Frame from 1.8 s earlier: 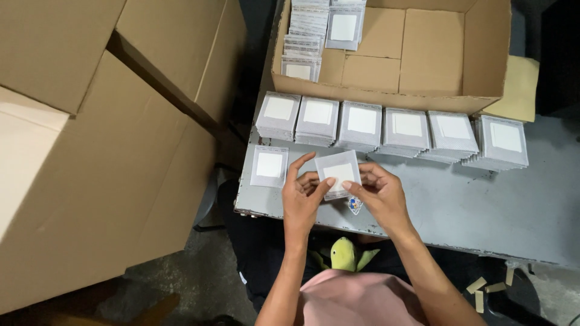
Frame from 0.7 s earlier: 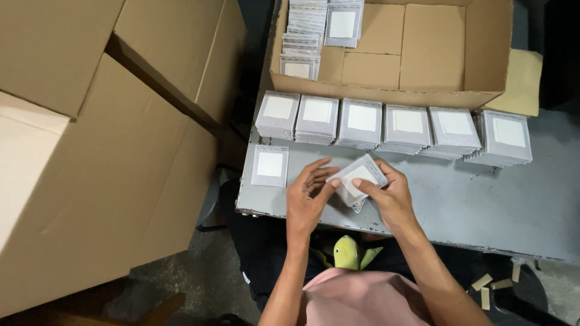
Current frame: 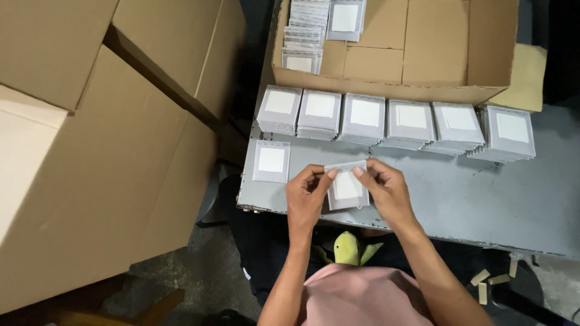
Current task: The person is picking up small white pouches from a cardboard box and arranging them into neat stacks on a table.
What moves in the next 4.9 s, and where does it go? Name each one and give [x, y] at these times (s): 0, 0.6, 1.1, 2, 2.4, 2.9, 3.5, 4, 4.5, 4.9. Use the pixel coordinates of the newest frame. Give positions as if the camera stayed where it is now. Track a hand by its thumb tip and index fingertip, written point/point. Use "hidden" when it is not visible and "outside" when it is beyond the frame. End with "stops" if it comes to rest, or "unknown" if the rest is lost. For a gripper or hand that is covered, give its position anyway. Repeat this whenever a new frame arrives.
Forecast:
small white square pouch: [347, 185] [337, 173] [306, 171] [303, 165] [304, 164] [304, 166] [311, 166] stops
small white square pouch: [344, 19] [344, 19] [344, 19] [344, 19] [344, 19] [344, 19] [344, 19] [344, 19] [350, 19] [359, 7]
left hand: [336, 169]/[337, 173] [303, 181]/[297, 175] [275, 169]/[263, 160] [281, 170]/[269, 161] [282, 168]/[268, 160] [266, 169]/[253, 159] [270, 169]/[254, 158] [285, 146]/[276, 136] [359, 21]/[361, 19] [349, 20]/[350, 15]
right hand: [356, 169]/[352, 170] [346, 176]/[350, 172] [311, 177]/[321, 164] [299, 185]/[302, 165] [299, 185]/[303, 166] [299, 187]/[302, 168] [341, 143]/[347, 140] [372, 24]/[375, 20] [359, 18]/[372, 17] outside

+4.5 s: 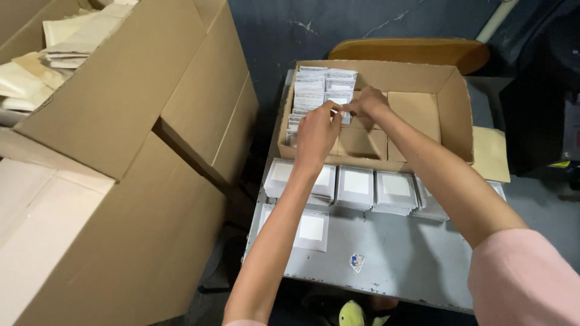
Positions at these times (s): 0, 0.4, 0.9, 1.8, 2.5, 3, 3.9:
small white square pouch: [339, 109] [346, 100] [352, 154] [359, 192] [357, 182] [346, 178] [354, 201]
left hand: [341, 116]/[342, 115] [333, 116]/[335, 112] [343, 145]/[339, 150] [345, 175]/[349, 187] [356, 196]/[346, 187] [347, 198]/[336, 192] [319, 187]/[325, 183]
right hand: [345, 109]/[356, 108] [357, 96]/[358, 97] [361, 153]/[362, 139] [359, 180]/[362, 175] [356, 184]/[368, 149] [351, 195]/[363, 148] [348, 203]/[354, 195]

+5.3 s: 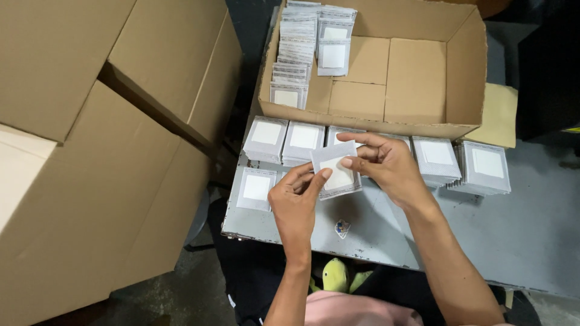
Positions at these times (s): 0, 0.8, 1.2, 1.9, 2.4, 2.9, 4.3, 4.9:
small white square pouch: [337, 171] [339, 171] [344, 158] [356, 157] [341, 181] [339, 181] [297, 183] [244, 196]
left hand: [333, 167]/[324, 163] [326, 168]/[320, 161] [341, 184]/[326, 165] [318, 167]/[313, 156] [331, 172]/[326, 170] [331, 172]/[328, 176] [271, 188]/[263, 182] [222, 202]/[220, 190]
right hand: [345, 164]/[344, 139] [336, 169]/[337, 157] [343, 164]/[348, 131] [349, 166]/[350, 140] [336, 172]/[338, 167] [338, 166]/[342, 166] [310, 184]/[315, 157] [256, 196]/[253, 188]

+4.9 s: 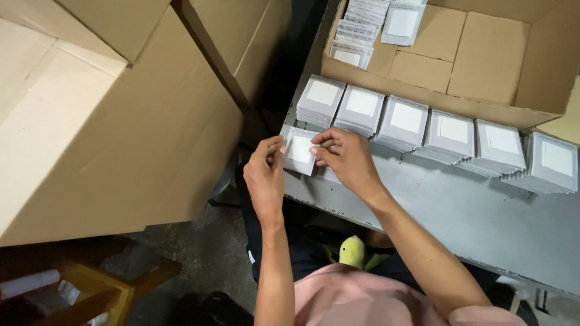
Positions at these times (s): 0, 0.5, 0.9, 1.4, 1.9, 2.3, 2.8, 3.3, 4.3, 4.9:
small white square pouch: [401, 24] [401, 24] [401, 24] [401, 24] [401, 24] [401, 24] [401, 24] [405, 25] [459, 73] [469, 77]
left hand: [281, 150]/[280, 139] [285, 147]/[285, 137] [287, 145]/[289, 135] [310, 150]/[294, 132] [311, 142]/[298, 131] [369, 94]/[361, 80] [401, 35]/[409, 26] [397, 41]/[404, 33] [483, 61]/[472, 51] [497, 50]/[488, 39]
right hand: [314, 151]/[312, 142] [306, 176]/[309, 146] [307, 175]/[309, 144] [333, 179]/[341, 152] [339, 176]/[348, 154] [431, 116]/[436, 99] [448, 22]/[451, 12] [417, 27]/[430, 29] [495, 70]/[519, 45] [519, 83]/[536, 46]

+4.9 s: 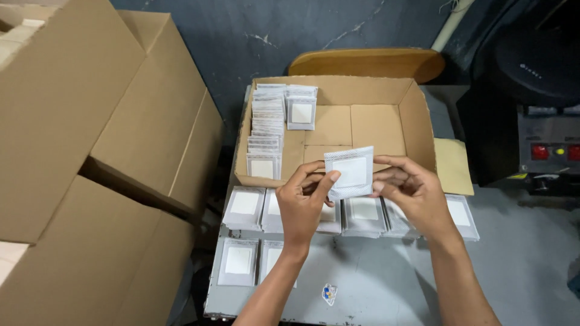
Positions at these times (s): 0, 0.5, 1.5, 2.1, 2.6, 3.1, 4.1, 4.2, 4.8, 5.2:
small white square pouch: [349, 173] [355, 203] [356, 177] [363, 183] [348, 192] [351, 188] [349, 197] [354, 190] [349, 178] [347, 176]
left hand: [337, 174]/[331, 165] [351, 192]/[348, 195] [354, 203]/[340, 174] [348, 189]/[334, 168] [343, 190]/[333, 165] [351, 196]/[333, 165] [337, 186]/[336, 183] [350, 198]/[341, 181] [344, 192]/[323, 163] [343, 190]/[321, 160]
right hand: [372, 186]/[373, 156] [358, 188]/[359, 191] [360, 184]/[375, 154] [354, 188]/[365, 165] [352, 203]/[362, 202] [354, 189]/[367, 164] [345, 196]/[358, 157] [353, 188]/[368, 154] [361, 179]/[370, 148] [348, 198]/[367, 145]

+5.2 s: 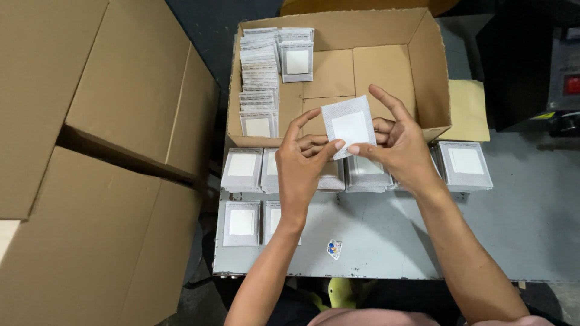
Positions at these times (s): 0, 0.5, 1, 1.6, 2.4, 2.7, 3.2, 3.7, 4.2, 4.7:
small white square pouch: [350, 128] [362, 130] [356, 143] [355, 148] [303, 187] [290, 208] [231, 242] [220, 245] stops
left hand: [345, 142]/[319, 110] [326, 125]/[307, 107] [352, 144]/[337, 118] [340, 140]/[339, 136] [290, 207]/[271, 185] [224, 231]/[213, 220] [177, 251]/[191, 251] [200, 247]/[197, 240] [197, 248]/[197, 240] [202, 245]/[200, 238]
right hand: [351, 152]/[372, 89] [360, 138]/[368, 125] [350, 152]/[362, 131] [354, 143]/[359, 141] [318, 188]/[317, 172] [305, 215]/[310, 198] [240, 244]/[241, 227] [231, 242]/[236, 234] [236, 257]/[241, 236] [237, 264]/[241, 241]

